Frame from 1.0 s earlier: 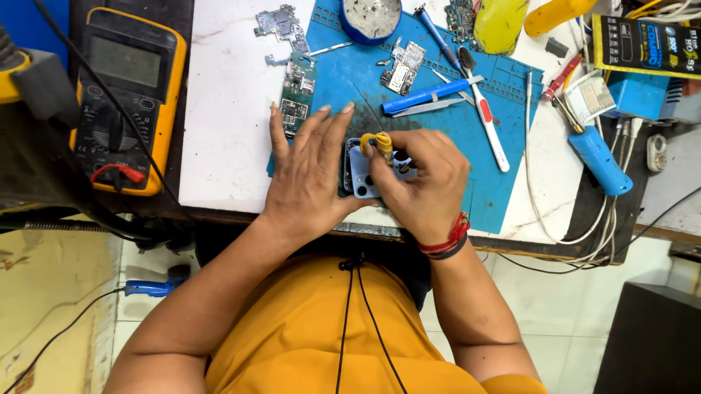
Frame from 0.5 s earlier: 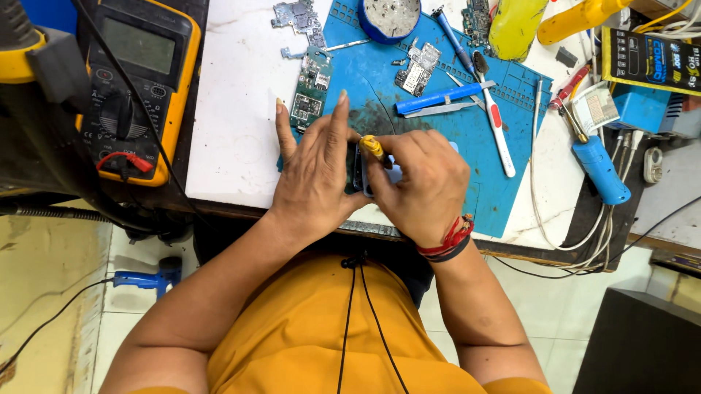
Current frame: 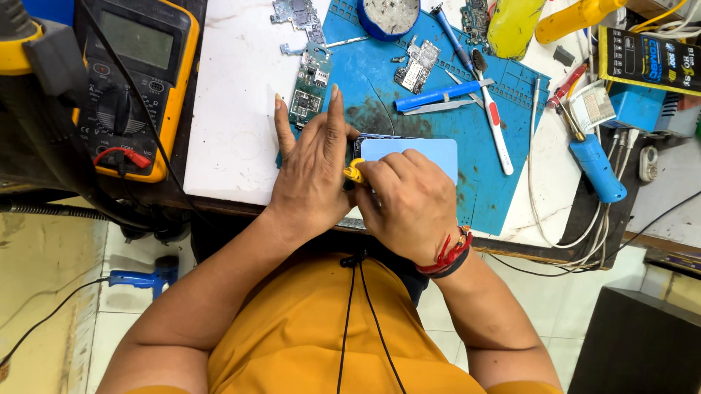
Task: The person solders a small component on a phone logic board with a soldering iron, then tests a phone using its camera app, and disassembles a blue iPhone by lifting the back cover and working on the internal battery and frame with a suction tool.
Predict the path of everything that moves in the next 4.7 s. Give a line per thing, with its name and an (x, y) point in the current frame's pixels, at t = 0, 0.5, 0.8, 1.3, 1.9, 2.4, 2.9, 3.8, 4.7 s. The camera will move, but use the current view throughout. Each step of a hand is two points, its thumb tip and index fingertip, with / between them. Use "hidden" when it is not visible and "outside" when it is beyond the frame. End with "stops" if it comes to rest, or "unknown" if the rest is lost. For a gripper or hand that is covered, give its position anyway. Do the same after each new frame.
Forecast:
light blue iPhone back cover: (412, 156) (409, 157) (402, 164) (401, 166) (413, 167) (423, 170) (423, 170) (440, 162) (436, 159)
yellow rolled-up glue tube: (354, 172) (379, 175) (388, 135) (399, 128) (424, 127) (455, 137) (485, 143) (414, 202) (401, 195)
left hand: (361, 184)/(329, 91) (376, 195)/(328, 91) (380, 202)/(329, 92) (379, 201)/(335, 90) (377, 194)/(371, 95) (378, 194)/(379, 98) (384, 194)/(383, 100) (404, 169)/(402, 140) (390, 156)/(397, 140)
right hand: (361, 187)/(361, 172) (378, 178)/(386, 170) (383, 138)/(398, 134) (392, 131)/(405, 129) (416, 129)/(425, 129) (447, 139)/(458, 141) (480, 146)/(490, 146) (410, 205)/(421, 197) (396, 196)/(407, 190)

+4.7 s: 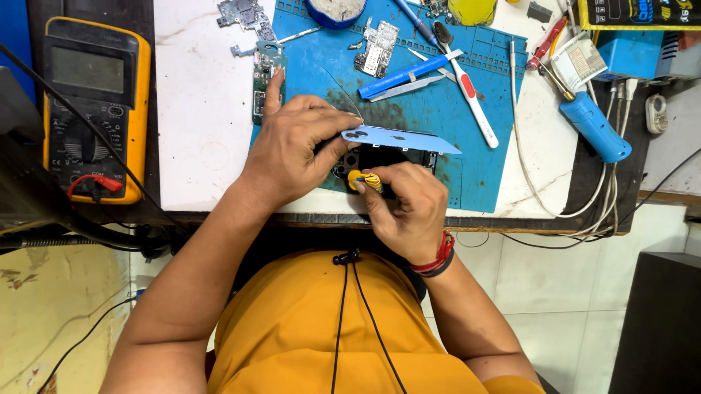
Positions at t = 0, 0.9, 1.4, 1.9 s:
yellow rolled-up glue tube: (365, 181) (429, 186) (460, 188) (468, 182)
right hand: (360, 182)/(369, 174) (425, 183)/(436, 181) (454, 186)/(468, 185) (463, 180)/(478, 181)

